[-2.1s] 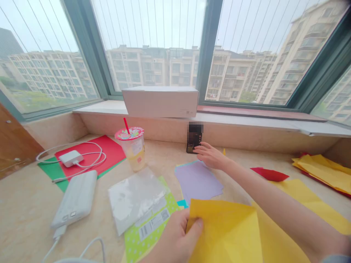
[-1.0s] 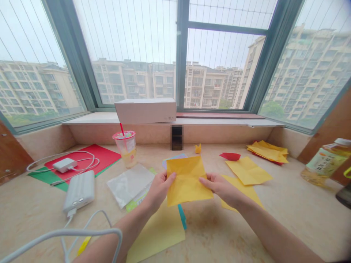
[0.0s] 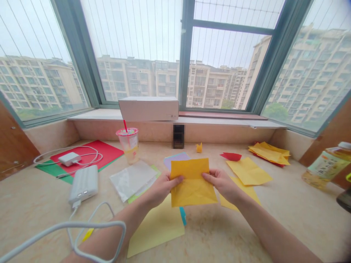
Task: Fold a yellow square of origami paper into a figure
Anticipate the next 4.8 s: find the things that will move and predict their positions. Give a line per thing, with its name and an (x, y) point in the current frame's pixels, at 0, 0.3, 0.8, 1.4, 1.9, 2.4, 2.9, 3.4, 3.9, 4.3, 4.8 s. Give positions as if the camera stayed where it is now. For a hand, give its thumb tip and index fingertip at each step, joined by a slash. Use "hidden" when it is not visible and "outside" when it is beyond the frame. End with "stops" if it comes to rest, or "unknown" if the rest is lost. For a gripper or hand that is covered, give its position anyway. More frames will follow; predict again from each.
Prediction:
yellow origami paper: (191, 180) (190, 180) (194, 175) (193, 175) (194, 176) (195, 181) (191, 186) (196, 180) (189, 173) (187, 174) (192, 183)
left hand: (186, 178)/(191, 177) (186, 178)/(188, 177) (189, 182)/(190, 182) (184, 174)/(188, 174) (184, 176)/(187, 172) (181, 174)/(182, 174) (185, 177)/(186, 177) (181, 173)/(188, 182) (184, 173)/(187, 176) (178, 170)/(183, 173) (187, 178)/(190, 177)
right hand: (202, 175)/(196, 175) (202, 178)/(194, 176) (201, 179)/(195, 178) (201, 183)/(195, 182) (205, 173)/(198, 169) (205, 176)/(202, 176) (204, 176)/(198, 175) (206, 172)/(200, 172) (203, 175)/(194, 176) (199, 179)/(197, 184) (203, 174)/(195, 171)

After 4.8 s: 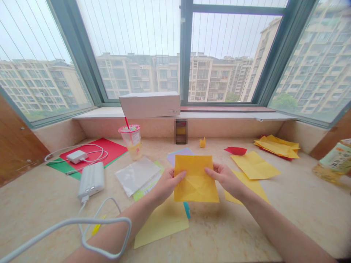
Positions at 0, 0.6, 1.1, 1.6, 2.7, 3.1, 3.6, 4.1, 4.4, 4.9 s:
yellow origami paper: (195, 178) (198, 177) (200, 184) (198, 165) (190, 178) (188, 177) (191, 180) (197, 179) (195, 177) (193, 173)
left hand: (189, 173)/(192, 172) (186, 172)/(188, 167) (186, 181)/(189, 188) (179, 173)/(188, 164) (193, 173)/(197, 175) (193, 173)/(199, 176) (197, 180)/(199, 187) (202, 184)/(200, 202) (198, 178)/(201, 194) (194, 174)/(199, 194)
right hand: (206, 169)/(198, 166) (207, 172)/(203, 169) (208, 170)/(202, 170) (213, 172)/(205, 168) (201, 179)/(190, 168) (199, 188)/(186, 170) (198, 174)/(192, 176) (205, 168)/(200, 172) (201, 171)/(201, 183) (201, 171)/(199, 185)

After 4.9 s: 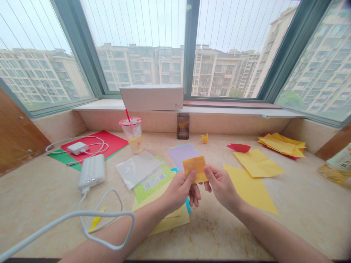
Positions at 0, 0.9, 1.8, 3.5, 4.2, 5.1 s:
yellow origami paper: (195, 169) (193, 167) (190, 178) (191, 180) stops
left hand: (196, 169)/(200, 190) (194, 168)/(195, 170) (183, 172)/(182, 160) (193, 192)/(190, 198) (191, 188)/(188, 195) (189, 192)/(186, 196)
right hand: (203, 167)/(201, 180) (199, 175)/(201, 155) (204, 188)/(202, 190) (199, 184)/(199, 186) (196, 154)/(191, 157) (189, 141)/(188, 143)

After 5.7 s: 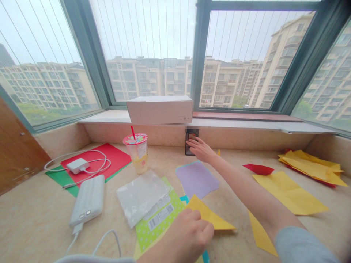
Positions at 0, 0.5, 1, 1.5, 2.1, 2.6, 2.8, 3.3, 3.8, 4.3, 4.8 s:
yellow origami paper: (208, 217) (210, 202) (197, 189) (208, 196) (216, 196) (216, 198) (215, 201) (219, 203) (212, 203) (211, 203) (208, 209)
left hand: (206, 236)/(204, 242) (203, 215)/(208, 215) (190, 185)/(180, 171) (210, 206)/(212, 201) (221, 213)/(207, 185) (225, 217)/(220, 205) (226, 218)/(224, 214) (228, 221)/(229, 224) (223, 214)/(226, 221) (222, 216)/(225, 213) (218, 216)/(225, 213)
right hand: (193, 151)/(191, 153) (208, 152)/(204, 156) (213, 210)/(199, 202) (222, 206)/(218, 208) (226, 205)/(226, 190) (226, 203)/(220, 199) (226, 206)/(222, 202) (230, 206)/(223, 206) (232, 210)/(229, 216) (238, 209)/(229, 210) (245, 218)/(240, 215)

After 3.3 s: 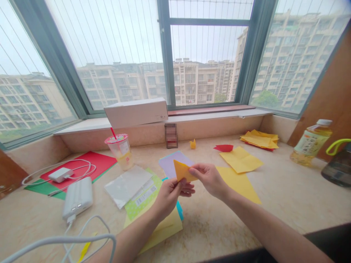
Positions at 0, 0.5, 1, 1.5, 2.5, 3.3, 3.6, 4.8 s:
yellow origami paper: (184, 172) (178, 172) (176, 172) (173, 175) (179, 179) (180, 177) (181, 162) (184, 175)
left hand: (188, 179)/(193, 185) (183, 176)/(190, 183) (182, 176)/(188, 177) (179, 177)/(188, 177) (185, 179)/(191, 179) (184, 178)/(193, 181) (184, 175)/(180, 166) (184, 179)/(185, 167)
right hand: (189, 171)/(188, 174) (189, 172)/(191, 179) (192, 169)/(190, 174) (195, 173)/(194, 173) (194, 171)/(193, 174) (192, 174)/(190, 174) (194, 171)/(191, 173) (188, 181)/(184, 173)

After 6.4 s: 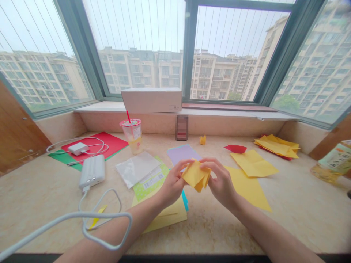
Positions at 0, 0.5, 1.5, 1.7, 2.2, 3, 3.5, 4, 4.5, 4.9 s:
yellow origami paper: (196, 175) (200, 174) (191, 173) (190, 175) (196, 174) (188, 171) (193, 176) (197, 173) (201, 172) (195, 159)
left hand: (195, 175)/(195, 163) (190, 172)/(196, 165) (188, 164)/(188, 165) (190, 165)/(187, 167) (198, 173)/(199, 173) (188, 162)/(193, 172) (195, 169)/(193, 176) (190, 168)/(194, 162) (193, 172)/(195, 165) (188, 164)/(188, 156)
right hand: (203, 171)/(199, 169) (203, 171)/(205, 163) (205, 168)/(199, 164) (197, 170)/(197, 159) (202, 162)/(200, 162) (193, 175)/(189, 177) (196, 169)/(193, 176) (201, 163)/(194, 167) (204, 160)/(196, 161) (201, 172)/(196, 163)

